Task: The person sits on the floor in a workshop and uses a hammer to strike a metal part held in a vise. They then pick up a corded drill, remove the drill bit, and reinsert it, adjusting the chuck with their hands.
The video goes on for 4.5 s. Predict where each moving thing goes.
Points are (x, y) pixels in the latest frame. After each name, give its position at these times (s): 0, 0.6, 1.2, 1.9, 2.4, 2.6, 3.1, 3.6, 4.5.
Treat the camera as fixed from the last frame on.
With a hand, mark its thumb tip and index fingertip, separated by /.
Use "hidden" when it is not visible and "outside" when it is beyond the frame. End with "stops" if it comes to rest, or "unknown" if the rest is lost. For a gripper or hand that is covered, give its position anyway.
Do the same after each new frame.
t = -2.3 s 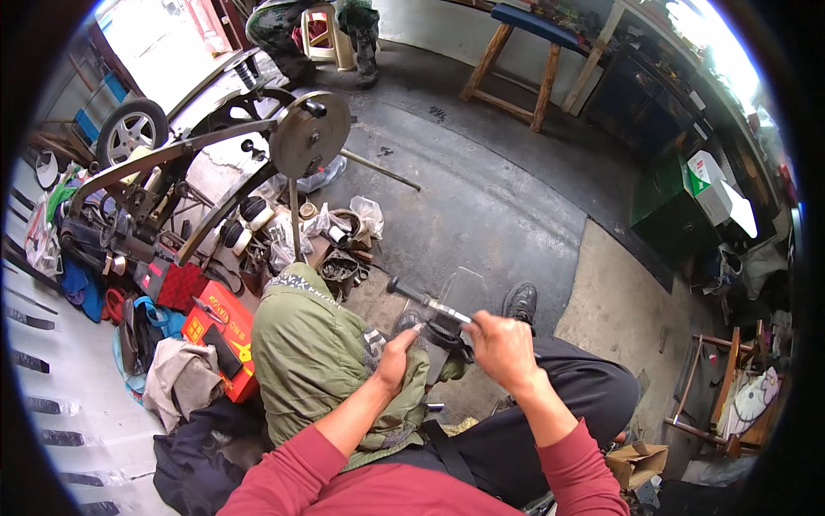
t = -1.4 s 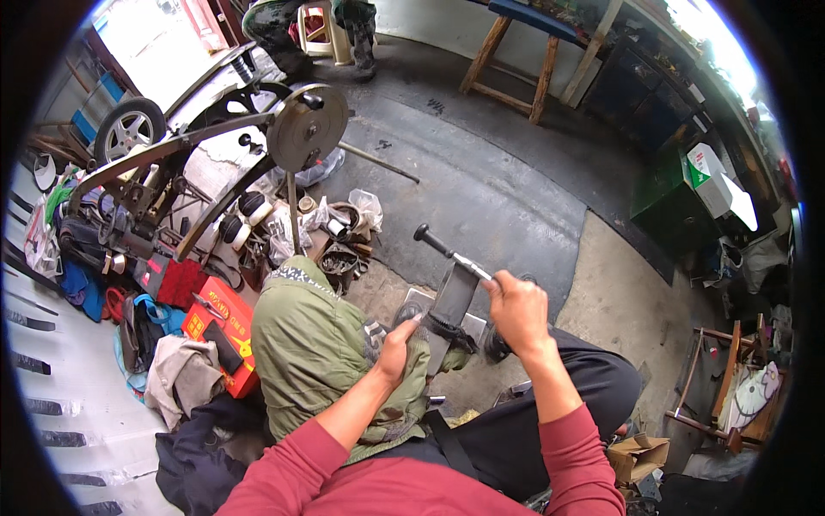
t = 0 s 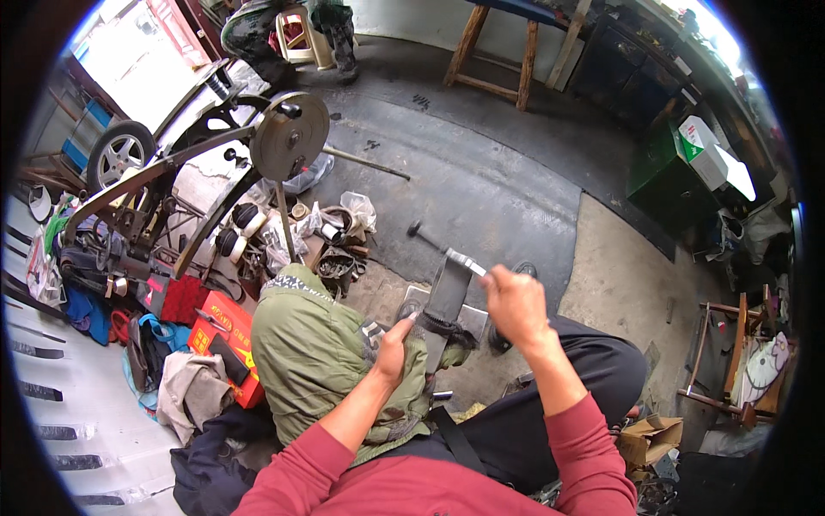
metal hammer with black grip: (456, 257) (453, 257) (432, 291) (433, 287) (453, 254) (436, 281) (469, 244) (463, 250) (711, 341)
olive green jacket: (329, 364) (328, 364) (329, 364) (329, 363) (327, 362) (327, 363) (328, 361) (327, 362) (318, 351)
left hand: (410, 317)/(431, 314) (409, 316)/(432, 315) (409, 317)/(429, 314) (406, 313)/(425, 312) (408, 316)/(430, 315) (407, 317)/(428, 315) (405, 312)/(429, 320) (404, 317)/(427, 313) (342, 305)/(355, 300)
right hand: (479, 287)/(492, 296) (476, 290)/(486, 292) (471, 300)/(481, 305) (470, 297)/(479, 302) (474, 287)/(487, 290) (466, 304)/(480, 305) (488, 270)/(496, 273) (486, 272)/(485, 301) (680, 349)/(665, 356)

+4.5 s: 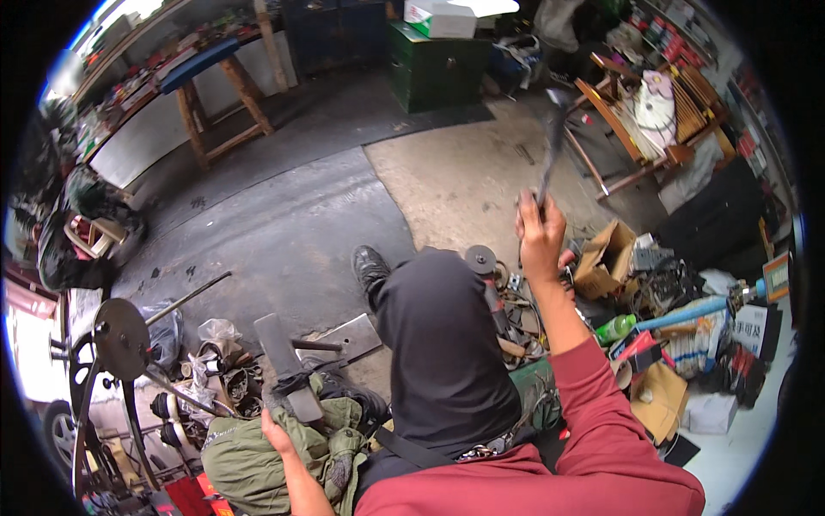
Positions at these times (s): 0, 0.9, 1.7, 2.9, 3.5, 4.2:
metal hammer with black grip: (550, 155) (468, 315) (464, 295) hidden hidden hidden
olive green jacket: (284, 454) (283, 466) (281, 461) (277, 462) (251, 490) (259, 495)
left hand: (264, 410)/(270, 398) (220, 415)/(241, 400) (202, 429)/(214, 413) (204, 454)/(201, 425) (268, 368)/(237, 357) (199, 407)/(196, 402)
right hand: (523, 194)/(516, 212) (476, 336)/(479, 328) (496, 308)/(466, 312) (287, 261)/(238, 316) (258, 326)/(227, 360) (270, 309)/(231, 344)

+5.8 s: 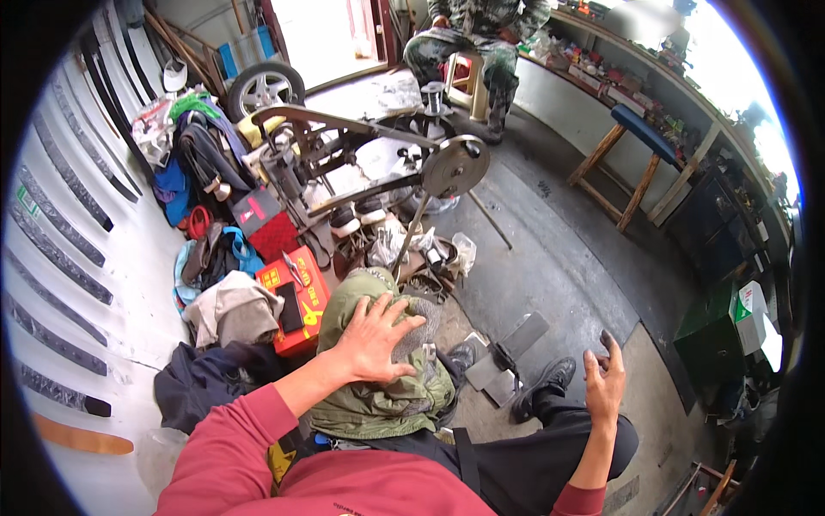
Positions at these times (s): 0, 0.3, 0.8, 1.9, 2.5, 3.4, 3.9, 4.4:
olive green jacket: (376, 368) (389, 369) (438, 373) (397, 325) (286, 296) (262, 345) stops
flat grey slab with black strap: (507, 351) (507, 351) (507, 351) (507, 351) (507, 351) (513, 346) (520, 344) (525, 344)
left hand: (411, 370)/(420, 316) (407, 370)/(436, 335) (418, 364)/(437, 342) (323, 277)/(348, 284) (187, 275)/(212, 273) (256, 308)/(255, 279) (492, 365)/(505, 334) (485, 376)/(494, 349)
right hand: (589, 354)/(604, 334) (590, 362)/(605, 344) (575, 356)/(587, 345) (568, 365)/(584, 354) (564, 355)/(567, 354) (550, 336)/(545, 341) (555, 336)/(550, 339) (557, 338)/(550, 339)

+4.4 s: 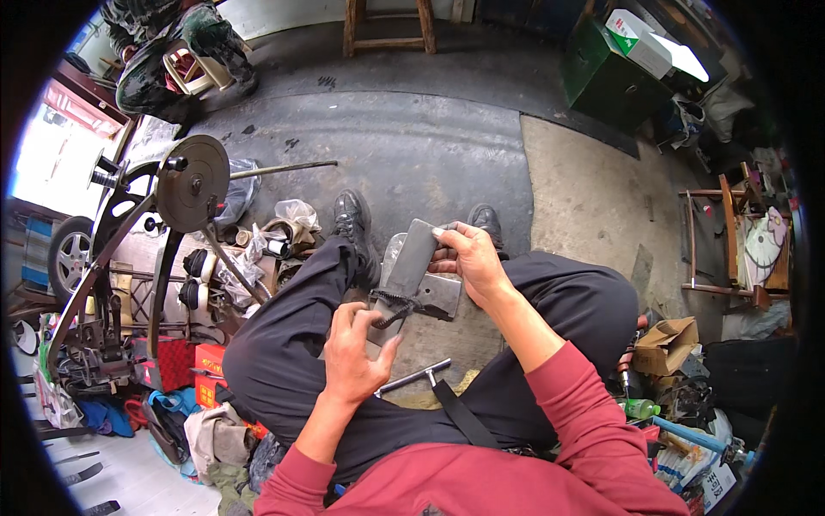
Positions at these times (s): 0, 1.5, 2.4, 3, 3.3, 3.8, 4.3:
flat grey slab with black strap: (405, 277) (383, 339) (643, 195) (620, 317) (611, 306) (609, 292) (609, 292)
left hand: (398, 339)/(380, 311) (398, 378)/(373, 347) (232, 311)/(226, 289) (200, 289)/(198, 270) (207, 296)/(204, 278) (229, 300)/(223, 280) (225, 311)/(220, 292)
right hand: (437, 230)/(433, 236) (401, 324)/(401, 321) (660, 188)/(658, 189) (634, 296)/(638, 297) (625, 305)/(633, 301) (612, 266)/(618, 257) (479, 235)/(483, 203)

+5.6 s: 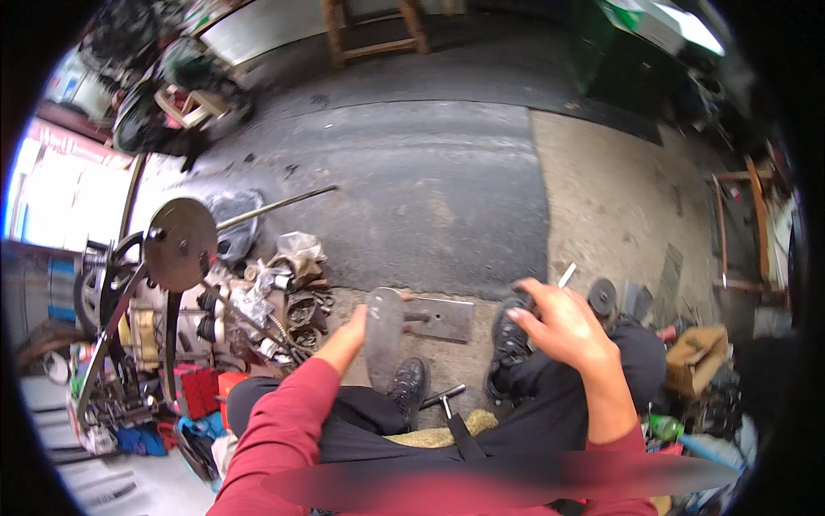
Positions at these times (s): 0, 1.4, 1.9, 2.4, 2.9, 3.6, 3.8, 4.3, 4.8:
iron shoe last stand: (410, 316) (342, 271) (333, 268) (335, 253) stops
red corded drill: (648, 354) (648, 354) (648, 354) (648, 354) (648, 354) (648, 354) (648, 354) (644, 356) (631, 340)
left hand: (405, 324)/(406, 299) (336, 251)/(341, 263) (336, 208)/(316, 197) (341, 181)/(347, 157) (389, 203)/(393, 193) (364, 231)/(368, 218) (334, 236)/(339, 218) (328, 243)/(332, 219) (513, 348)/(557, 302)
right hand: (517, 313)/(523, 288) (484, 341)/(494, 319) (476, 354)/(492, 338) (505, 371)/(519, 357) (646, 439)/(648, 430) (624, 404)/(646, 399) (629, 388)/(652, 381) (636, 389)/(647, 384) (643, 388)/(655, 376)

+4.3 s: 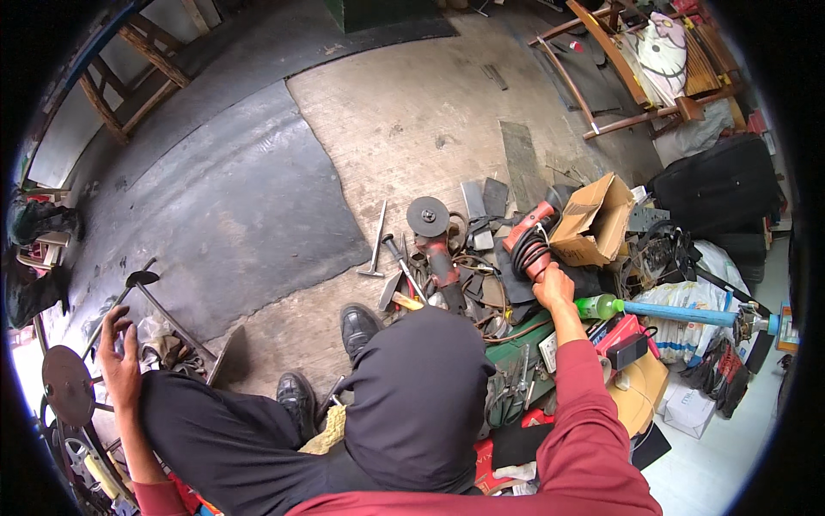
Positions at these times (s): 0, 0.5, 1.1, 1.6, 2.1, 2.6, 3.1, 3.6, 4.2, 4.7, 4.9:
red corded drill: (530, 248) (465, 252) (252, 339) (227, 365) (214, 411) (227, 405) (256, 422) (273, 441) (277, 432) stops
small metal chuck key: hidden hidden hidden hidden (296, 382) (307, 371) (282, 410) (260, 399) (285, 370) (252, 394) (252, 392)
left hand: (129, 329)/(122, 307) (277, 349)/(261, 290) (293, 375)/(243, 330) (177, 371)/(179, 335) (162, 412)/(173, 381) (185, 400)/(192, 374) (223, 409)/(234, 385) (255, 428)/(276, 408) (262, 425)/(271, 399) (269, 425)/(276, 404) (272, 421)/(278, 401)
right hand: (542, 285)/(552, 273) (516, 299)/(526, 277) (280, 383)/(289, 367) (196, 449)/(170, 438) (295, 398)/(304, 375) (313, 385)/(313, 368) (292, 405)/(268, 389) (262, 408)/(254, 393) (279, 367)/(278, 371) (255, 391)/(262, 397) (252, 388)/(261, 394)

